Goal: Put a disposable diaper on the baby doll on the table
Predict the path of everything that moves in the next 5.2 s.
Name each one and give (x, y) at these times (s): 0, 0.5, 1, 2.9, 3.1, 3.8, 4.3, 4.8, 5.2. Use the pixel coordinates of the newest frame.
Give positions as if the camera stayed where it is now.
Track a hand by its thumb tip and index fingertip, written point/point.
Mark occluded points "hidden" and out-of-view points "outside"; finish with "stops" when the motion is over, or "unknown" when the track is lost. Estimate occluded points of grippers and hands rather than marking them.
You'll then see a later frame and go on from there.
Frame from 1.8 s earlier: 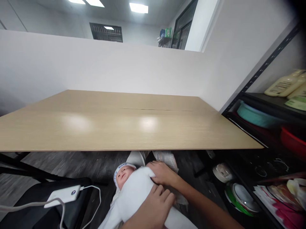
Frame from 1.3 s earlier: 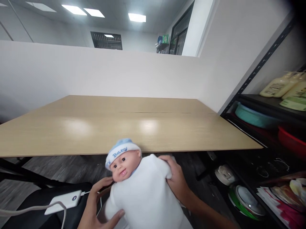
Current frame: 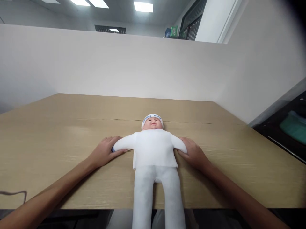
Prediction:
baby doll in white outfit: (155, 159) (153, 129) (154, 118) stops
white disposable diaper: hidden hidden hidden outside outside (149, 224) outside (152, 219) (150, 206)
left hand: (126, 149)/(124, 142) (132, 124)/(127, 118) (131, 117)/(127, 113) outside unknown
right hand: (179, 148)/(177, 142) (171, 125)/(171, 122) (175, 120)/(177, 116) outside outside outside/(187, 217) (141, 209)/(137, 179) (137, 211)/(139, 177) (138, 209)/(138, 175)

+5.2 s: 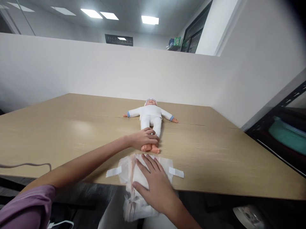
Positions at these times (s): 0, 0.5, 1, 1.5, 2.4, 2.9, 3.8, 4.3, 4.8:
baby doll in white outfit: (151, 116) (146, 107) (145, 105) (149, 108) (149, 113) (147, 116) stops
white disposable diaper: (143, 184) (146, 162) (148, 149) (150, 136) (149, 135) (150, 136) (150, 126) (149, 130) (149, 134)
left hand: (149, 148)/(158, 146) (158, 113)/(161, 106) (156, 106)/(158, 101) (159, 122)/(160, 114) (132, 140)/(143, 134) (143, 146)/(145, 135) (143, 117)/(143, 121) (143, 112)/(143, 113) (161, 127)/(160, 123)
right hand: (134, 184)/(136, 160) (139, 150)/(139, 138) unknown

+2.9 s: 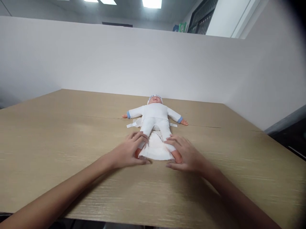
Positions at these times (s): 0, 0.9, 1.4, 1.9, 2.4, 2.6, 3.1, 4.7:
white disposable diaper: (156, 146) (155, 132) (155, 137) (154, 141) stops
left hand: (147, 161)/(149, 145) (147, 120)/(146, 124) (146, 116)/(146, 115) (171, 134)/(169, 127) (170, 136)/(168, 126) (169, 135)/(168, 125) (161, 126)/(163, 117) unknown
right hand: (167, 163)/(165, 143) (163, 120)/(162, 124) (180, 134)/(181, 137) (177, 140)/(182, 145) (165, 123)/(170, 130) (163, 125)/(166, 129) (168, 140)/(163, 127) (140, 130)/(149, 130)

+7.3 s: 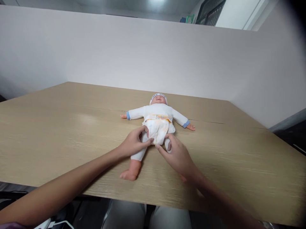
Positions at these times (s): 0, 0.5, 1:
left hand: (153, 140)/(148, 137) (154, 138)/(149, 135) (152, 132)/(153, 134)
right hand: (159, 145)/(163, 142) (163, 139)/(166, 141) (164, 138)/(167, 140)

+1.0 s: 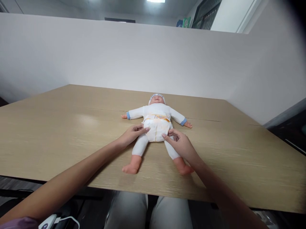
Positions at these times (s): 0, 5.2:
baby doll in white outfit: (157, 118) outside
white disposable diaper: (156, 129) outside
right hand: (163, 134)/(165, 136) outside

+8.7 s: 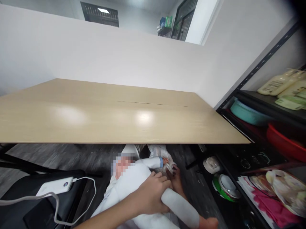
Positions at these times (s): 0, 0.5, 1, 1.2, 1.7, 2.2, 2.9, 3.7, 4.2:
baby doll in white outfit: (139, 190) (138, 191) (138, 192) (139, 192) (136, 192) (148, 197) (145, 144) (143, 107) (141, 101)
left hand: (172, 216)/(169, 195) (170, 222)/(170, 200) (171, 223)/(170, 201) (172, 223)/(172, 201) (166, 220)/(170, 199) (112, 191)/(104, 174) (123, 135)/(119, 129) (130, 104)/(125, 102) (127, 99)/(123, 95)

